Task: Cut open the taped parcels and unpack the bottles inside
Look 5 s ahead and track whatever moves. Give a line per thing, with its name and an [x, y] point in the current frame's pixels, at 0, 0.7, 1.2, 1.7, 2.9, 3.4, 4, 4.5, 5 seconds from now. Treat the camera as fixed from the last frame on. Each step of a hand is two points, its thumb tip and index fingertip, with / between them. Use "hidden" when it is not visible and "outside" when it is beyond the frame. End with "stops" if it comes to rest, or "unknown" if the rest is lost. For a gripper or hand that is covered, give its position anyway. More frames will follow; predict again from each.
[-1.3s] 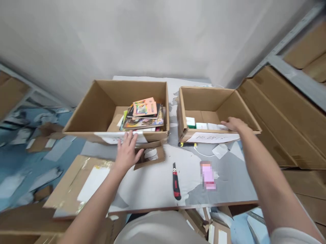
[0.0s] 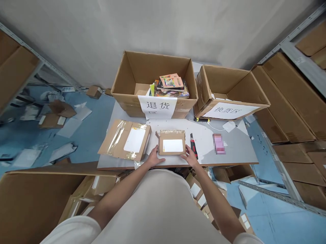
small opened cardboard box: [172, 143] [185, 138] [229, 200] hidden hidden hidden hidden hidden hidden
taped parcel with white labels: [137, 141] [137, 141] [137, 141] [137, 141] [173, 143] [172, 144] stops
left hand: [164, 159]/[158, 145] [177, 153]/[172, 143] [217, 190]/[221, 187] [197, 164]/[196, 159] [160, 145]/[157, 139] [161, 158]/[157, 148] [159, 149]/[158, 144] stops
right hand: [181, 156]/[184, 145] [195, 156]/[205, 147] [250, 234]/[248, 225] [217, 191]/[215, 186] [189, 154]/[189, 148] [186, 156]/[187, 149] [186, 150]/[185, 145] stops

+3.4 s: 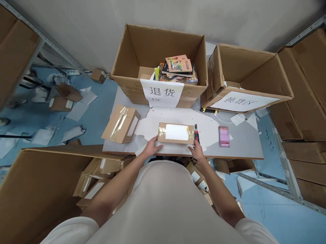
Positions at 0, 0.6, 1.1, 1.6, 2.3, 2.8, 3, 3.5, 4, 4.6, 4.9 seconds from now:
left hand: [163, 146]/[160, 136] [162, 138]/[161, 133] [162, 140]/[160, 134] [161, 140]/[160, 133] [160, 136]/[157, 130] [159, 132]/[159, 130] [158, 132]/[158, 129] [158, 144]/[156, 135] [160, 137]/[160, 134] [161, 134]/[160, 136] [156, 141]/[156, 136]
right hand: [188, 147]/[190, 140] [190, 141]/[189, 136] [189, 142]/[189, 136] [189, 142]/[190, 136] [192, 136]/[192, 131] [193, 135]/[190, 133] [193, 135]/[190, 133] [190, 144]/[191, 137] [189, 140]/[189, 138] [187, 136]/[187, 138] [191, 144]/[189, 139]

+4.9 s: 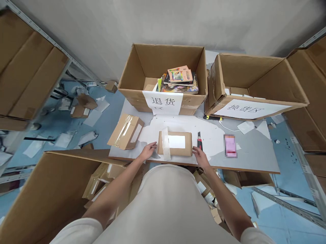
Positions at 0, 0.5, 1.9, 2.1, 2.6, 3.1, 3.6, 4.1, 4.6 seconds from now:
left hand: [158, 148]/[158, 143] [163, 156]/[162, 146] [164, 146]/[162, 139] [164, 148]/[161, 138] [163, 150]/[162, 144] [160, 146]/[161, 144] [159, 145]/[161, 142] [161, 156]/[161, 146] [162, 141]/[162, 144]
right hand: [193, 152]/[192, 147] [187, 157]/[190, 149] [192, 143]/[190, 139] [194, 144]/[192, 141] [188, 153]/[189, 142] [191, 147]/[189, 145] [191, 145]/[188, 146] [188, 158]/[189, 145] [193, 139]/[190, 141]

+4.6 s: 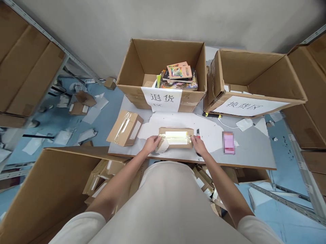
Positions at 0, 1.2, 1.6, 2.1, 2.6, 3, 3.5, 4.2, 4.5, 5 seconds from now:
taped parcel with white labels: [176, 138] [176, 134] [176, 134] [177, 131] [178, 130] [178, 130] [178, 130] [179, 128] [178, 126] [176, 127]
red and black utility knife: [198, 133] [206, 139] [178, 148] [172, 139] [171, 135] [169, 131] [170, 128] [168, 123] [171, 119] [179, 122]
strip of white label tape: [164, 146] [164, 139] [152, 144] [156, 146] [157, 144] [156, 141] [156, 138] [165, 137] [154, 138] [146, 126]
left hand: [161, 138]/[161, 141] [164, 138]/[162, 140] [164, 133]/[162, 134] [164, 136]/[163, 137] [164, 136]/[162, 139] [160, 134]/[156, 137] [159, 136]/[155, 137] [166, 140]/[163, 145] [155, 131]/[159, 134] [144, 132]/[144, 126]
right hand: [192, 136]/[189, 138] [206, 147]/[208, 138] [186, 154]/[182, 144] [182, 145]/[178, 138] [177, 144]/[174, 136] [176, 142]/[174, 133] [175, 141]/[173, 132] [174, 134]/[173, 125] [176, 134]/[177, 123] [184, 134]/[184, 125]

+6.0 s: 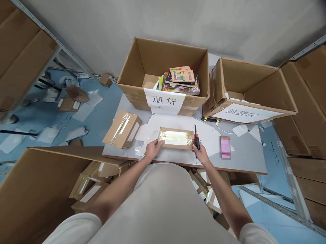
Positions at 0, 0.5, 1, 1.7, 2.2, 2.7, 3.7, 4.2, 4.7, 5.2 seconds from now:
red and black utility knife: [197, 139] [182, 133] [176, 139] [180, 139] [203, 146] [200, 149] [211, 157] [189, 144] [190, 156] [199, 143]
left hand: [163, 142]/[162, 140] [165, 149]/[169, 145] [165, 148]/[169, 144] [165, 147]/[168, 144] [165, 147]/[168, 144] [175, 149]/[175, 131] [177, 142]/[171, 126] [168, 152]/[165, 140] [167, 127]/[166, 122] [166, 145]/[164, 133]
right hand: [193, 144]/[193, 142] [184, 140]/[182, 130] [180, 141]/[168, 136] [185, 142]/[174, 137] [219, 153]/[203, 144] [200, 157]/[201, 148] [208, 163]/[207, 155] [188, 146]/[187, 145] [190, 156]/[188, 155] [198, 146]/[197, 143]

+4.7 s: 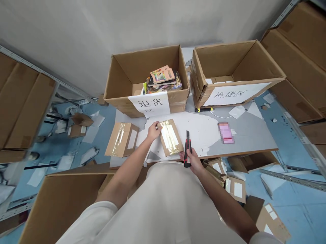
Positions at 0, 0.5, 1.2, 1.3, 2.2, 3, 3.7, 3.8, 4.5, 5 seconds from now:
red and black utility knife: [187, 148] [194, 133] [196, 143] [196, 144] [196, 158] [191, 140] [189, 136] [192, 140] [188, 129] [171, 135]
left hand: [160, 126]/[159, 122] [163, 144]/[158, 133] [175, 150]/[173, 130] [175, 150]/[173, 131] [175, 151]/[173, 131] [156, 153]/[150, 142] [155, 142]/[155, 140] [153, 147]/[155, 144] [157, 140]/[154, 135] [165, 147]/[168, 143]
right hand: [187, 148]/[186, 148] [193, 137]/[193, 135] [198, 150]/[195, 140] [199, 151]/[195, 141] [198, 165]/[195, 154] [186, 147]/[190, 142] [187, 140]/[188, 138] [188, 146]/[189, 143] [187, 136]/[189, 133] [174, 138]/[164, 134]

